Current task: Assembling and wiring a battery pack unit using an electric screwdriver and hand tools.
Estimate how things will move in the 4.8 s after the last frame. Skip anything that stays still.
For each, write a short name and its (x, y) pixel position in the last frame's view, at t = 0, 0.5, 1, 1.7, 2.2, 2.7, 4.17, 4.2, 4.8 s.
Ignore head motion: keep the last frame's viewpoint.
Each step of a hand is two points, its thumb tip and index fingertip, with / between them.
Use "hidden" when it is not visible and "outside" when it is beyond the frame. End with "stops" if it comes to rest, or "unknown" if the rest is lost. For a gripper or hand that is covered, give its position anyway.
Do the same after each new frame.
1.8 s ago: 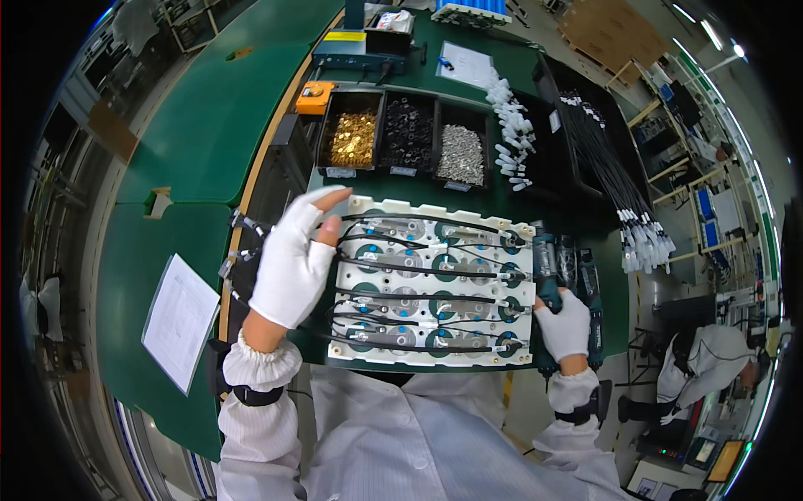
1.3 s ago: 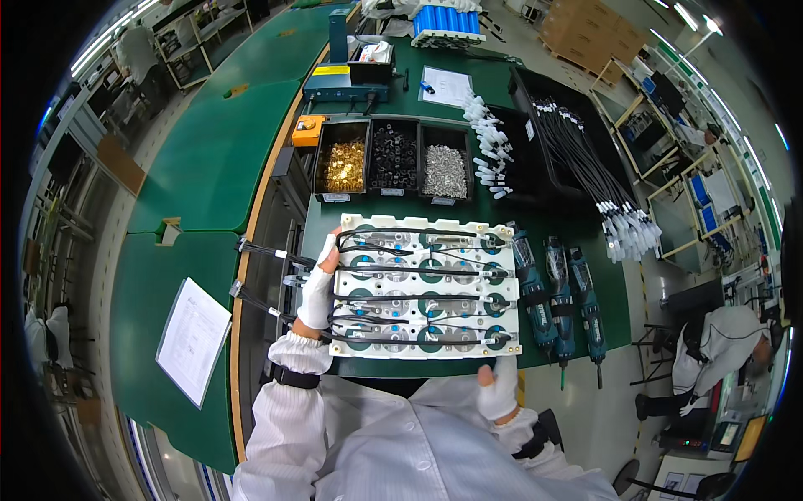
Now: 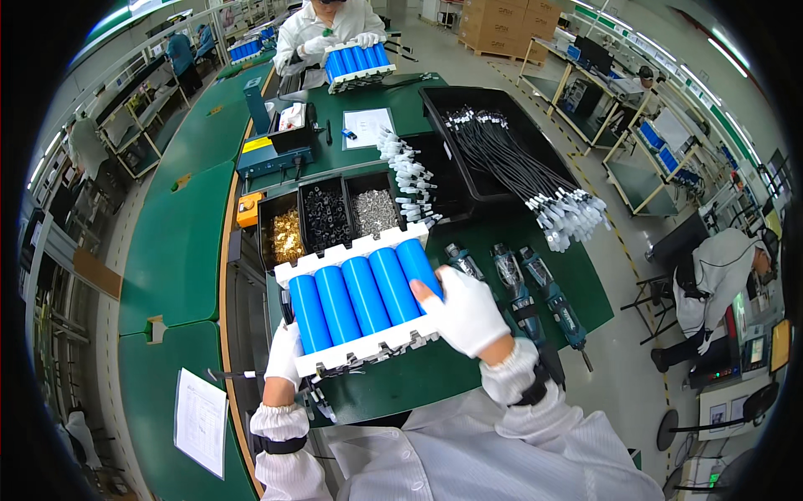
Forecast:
battery pack with blue cells, white frame and wires: (361, 301) (364, 298) (401, 346) (401, 336) stops
teal electric screwdriver with dark socket bit: (553, 298) (553, 298) (553, 298) (555, 300) (630, 295) (324, 169) (263, 350) (266, 351) (313, 433)
left hand: (297, 317)/(305, 315) (292, 327)/(302, 320) (310, 360)/(322, 368) (271, 390)/(274, 390) (269, 397)/(270, 393) (300, 364)/(292, 344) (319, 370)/(324, 359) (317, 373)/(323, 362) (343, 399)/(337, 391)
right hand: (421, 286)/(439, 285) (435, 320)/(442, 302) (453, 292)/(463, 320) (558, 317)/(569, 310) (644, 307)/(616, 306) (336, 214)/(295, 164) (290, 420)/(272, 335) (291, 425)/(273, 339) (349, 495)/(297, 425)

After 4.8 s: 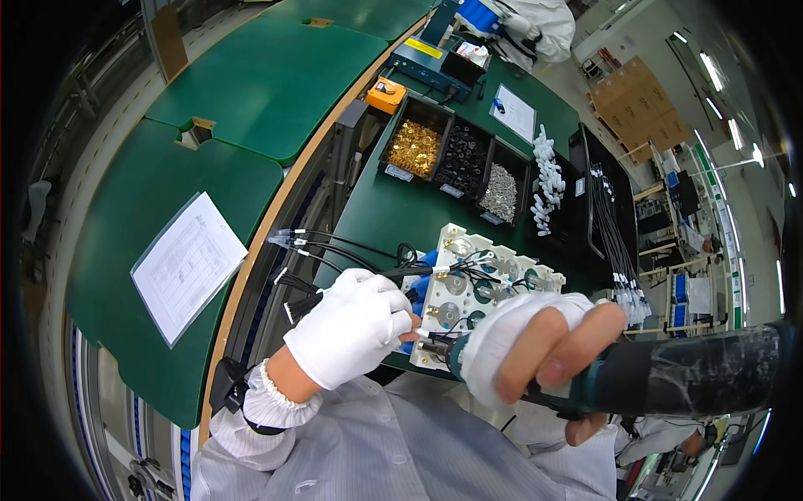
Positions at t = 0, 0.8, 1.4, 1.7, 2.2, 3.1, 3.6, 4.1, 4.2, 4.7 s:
teal electric screwdriver with dark socket bit: (615, 373) (629, 355) (571, 338) (605, 331) stops
left hand: (405, 338)/(410, 327) (399, 327)/(421, 327) (432, 343)/(445, 333) (422, 323)/(411, 321) (418, 324)/(417, 320) (429, 310)/(423, 316) (421, 296)/(409, 308) (416, 267)/(413, 261) (420, 261)/(422, 250) (430, 274)/(440, 256)
right hand: (568, 447)/(557, 365) (605, 385)/(620, 374) (568, 348)/(579, 339) (485, 350)/(489, 329) (451, 337)/(456, 326) (425, 367)/(430, 361) (404, 374)/(414, 374) (500, 307)/(508, 306) (500, 283)/(501, 273) (491, 289)/(489, 287)

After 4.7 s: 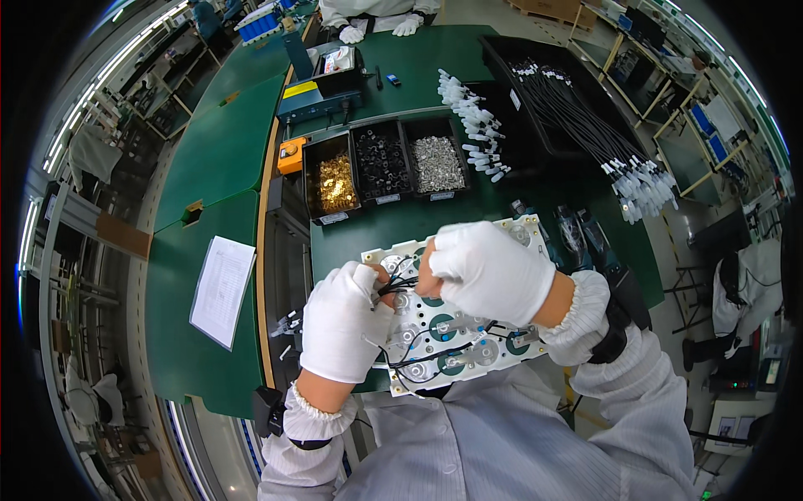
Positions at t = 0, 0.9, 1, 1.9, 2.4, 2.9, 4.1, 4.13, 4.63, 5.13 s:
left hand: (388, 299)/(379, 282) (380, 286)/(378, 280) (372, 282)/(370, 281) (372, 266)/(369, 270) (377, 264)/(374, 269) (363, 246)/(361, 246) (340, 190)/(340, 190) (341, 189)/(341, 189) (334, 191)/(337, 186) (338, 186)/(334, 187)
right hand: (440, 286)/(436, 286) (429, 270)/(426, 262) (426, 269)/(421, 264) (403, 269)/(407, 266) (394, 290)/(404, 277) (387, 311)/(408, 308) (405, 388)/(391, 378) (406, 388)/(389, 377) (400, 388)/(393, 380) (394, 382)/(394, 374)

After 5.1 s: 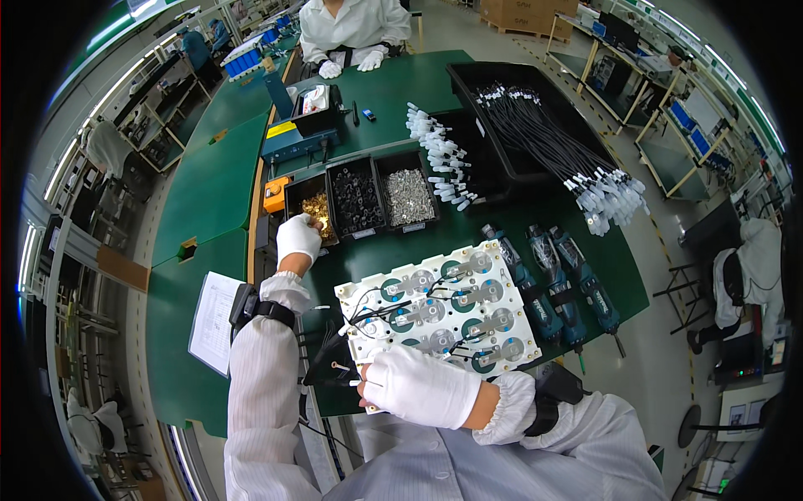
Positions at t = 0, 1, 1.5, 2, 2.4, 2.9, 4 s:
small brass terminal: hidden hidden (359, 339) (365, 355) (368, 348) (400, 341) hidden
small brass terminal: hidden hidden hidden (350, 355) (353, 339) hidden hidden
left hand: (320, 223)/(315, 224) (294, 234)/(304, 234) (338, 324)/(346, 316) (353, 355)/(346, 346) (355, 345)/(354, 343) (297, 332)/(316, 332) (282, 248)/(286, 247)
right hand: (370, 402)/(370, 395) (407, 347)/(408, 338) (381, 354)/(376, 339) (385, 364)/(380, 350) (393, 368)/(380, 352) (402, 350)/(406, 339) (420, 383)/(418, 369)

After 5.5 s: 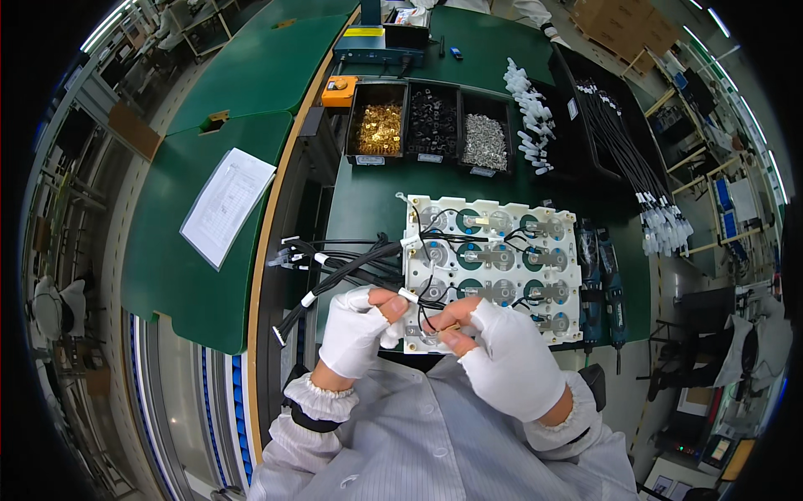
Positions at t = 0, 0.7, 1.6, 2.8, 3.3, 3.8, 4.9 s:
left hand: (403, 301)/(407, 309) (417, 326)/(414, 334) (424, 339)/(419, 344) (429, 358)/(443, 340) (425, 364)/(444, 340) stops
right hand: (449, 335)/(448, 327) (464, 352)/(466, 340) (440, 345)/(444, 330) (452, 344)/(457, 328) (452, 346)/(455, 330) (459, 348)/(454, 330) (456, 348)/(463, 331)

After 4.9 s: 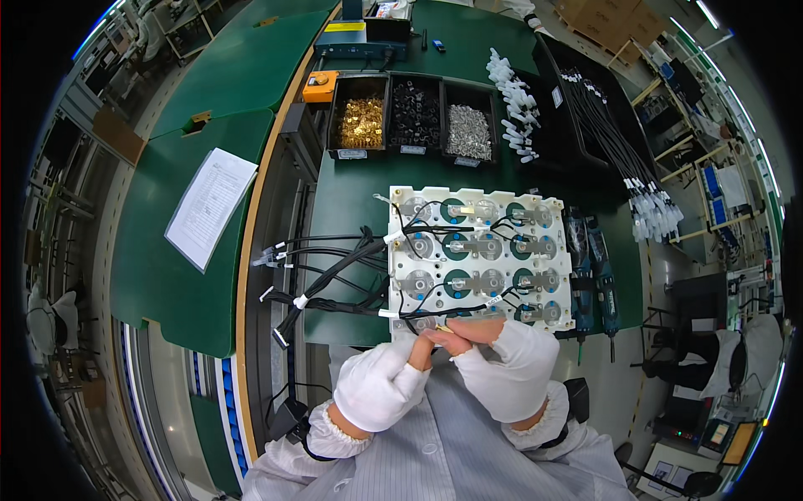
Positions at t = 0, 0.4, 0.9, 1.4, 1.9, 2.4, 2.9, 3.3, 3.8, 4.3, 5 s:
small brass terminal: (443, 328) (441, 331) (442, 334) (448, 329) (452, 329) (434, 329) (415, 328) (401, 328) (400, 325) (404, 324) (408, 323)
small brass terminal: hidden hidden hidden hidden hidden (403, 332) (375, 294) (372, 295) (371, 299) (370, 296) hidden
left hand: (413, 362)/(435, 334) (415, 360)/(434, 334) (419, 363)/(433, 323) (416, 371)/(433, 325) (425, 369)/(440, 334) (400, 342)/(398, 326) (371, 303)/(369, 295) (365, 304)/(366, 298) (367, 307)/(369, 301) (366, 307)/(367, 299) (378, 309)/(380, 302)
right hand: (445, 341)/(452, 323) (444, 343)/(450, 325) (452, 346)/(446, 328) (452, 338)/(458, 324) (452, 340)/(458, 324) (435, 342)/(426, 328) (424, 348)/(401, 337) (429, 337)/(409, 326) (426, 334)/(413, 322) (419, 328)/(415, 320) (443, 335)/(449, 322)

